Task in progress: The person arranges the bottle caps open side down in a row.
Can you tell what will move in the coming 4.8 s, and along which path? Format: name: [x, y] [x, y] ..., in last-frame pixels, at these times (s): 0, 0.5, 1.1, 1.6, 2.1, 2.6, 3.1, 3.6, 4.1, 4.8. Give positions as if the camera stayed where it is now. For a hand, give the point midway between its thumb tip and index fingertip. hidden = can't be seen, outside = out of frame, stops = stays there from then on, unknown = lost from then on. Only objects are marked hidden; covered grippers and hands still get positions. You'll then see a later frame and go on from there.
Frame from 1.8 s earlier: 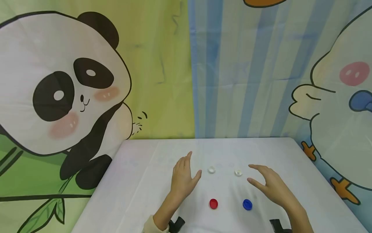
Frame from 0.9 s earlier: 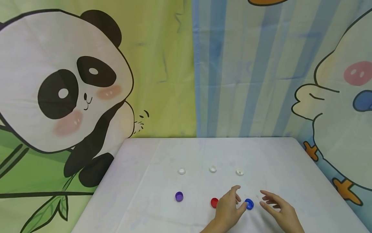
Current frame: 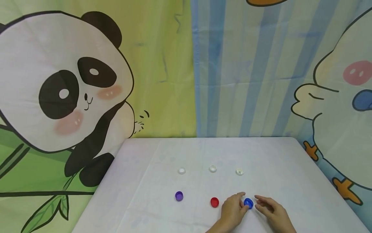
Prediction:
blue bottle cap: [248, 203] [249, 204] [249, 204] [249, 204] [247, 198] [242, 188] [234, 185] [233, 182] [231, 184] [228, 180]
left hand: [247, 201] [248, 203] [249, 204] [249, 204] [247, 199] [241, 190] [233, 185] [229, 181] [229, 186] [225, 184]
right hand: [255, 202] [252, 204] [252, 206] [251, 205] [250, 200] [245, 190] [238, 186] [235, 185] [234, 186] [232, 185]

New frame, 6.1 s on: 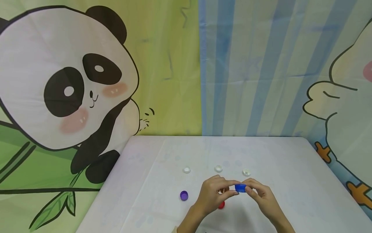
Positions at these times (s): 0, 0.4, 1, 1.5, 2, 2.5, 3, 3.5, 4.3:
blue bottle cap: [241, 188] [241, 188] [241, 187] [242, 187] [251, 195] [252, 200] [253, 203] stops
left hand: [238, 189] [238, 190] [238, 188] [240, 190] [250, 196] [251, 201] [252, 204] [248, 201] [213, 194]
right hand: [242, 188] [241, 188] [242, 188] [243, 189] [252, 195] [253, 202] [254, 205] [256, 204] [235, 192]

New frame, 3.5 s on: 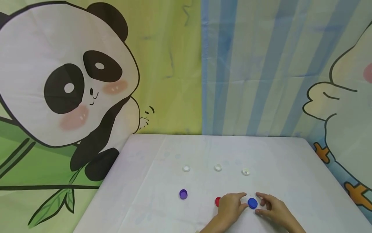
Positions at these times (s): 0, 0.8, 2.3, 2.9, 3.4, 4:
red bottle cap: [218, 202] [218, 202] [221, 202] [222, 192] [223, 187] [223, 187]
left hand: [247, 200] [212, 193] [218, 203] [219, 194] [218, 189] [218, 189]
right hand: [255, 203] [235, 192] [220, 204] [222, 195] [223, 191] [223, 191]

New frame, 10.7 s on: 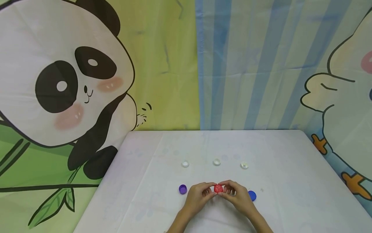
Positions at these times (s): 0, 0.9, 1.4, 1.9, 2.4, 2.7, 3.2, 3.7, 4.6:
purple bottle cap: [183, 189] [183, 189] [183, 189] [183, 189] [183, 189] [183, 189] [183, 189] [183, 190] [196, 179]
left hand: [215, 190] [215, 195] [214, 195] [208, 191] [175, 181] [175, 184] [178, 190] [180, 192] [193, 181]
right hand: [218, 191] [216, 195] [216, 195] [218, 192] [199, 180] [187, 184] [183, 190] [183, 192] [196, 181]

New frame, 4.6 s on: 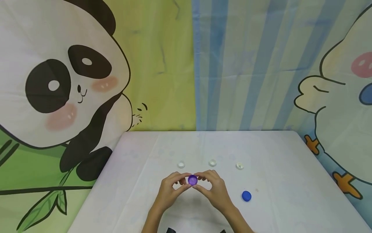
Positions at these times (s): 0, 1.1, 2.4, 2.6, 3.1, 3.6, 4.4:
purple bottle cap: [192, 180] [208, 183] [208, 184] [207, 181] [209, 179] [211, 183] [211, 181]
left hand: [189, 182] [202, 180] [205, 186] [204, 182] [206, 181] [208, 186] [208, 182]
right hand: [192, 182] [208, 185] [209, 186] [208, 185] [211, 185] [211, 184] [213, 182]

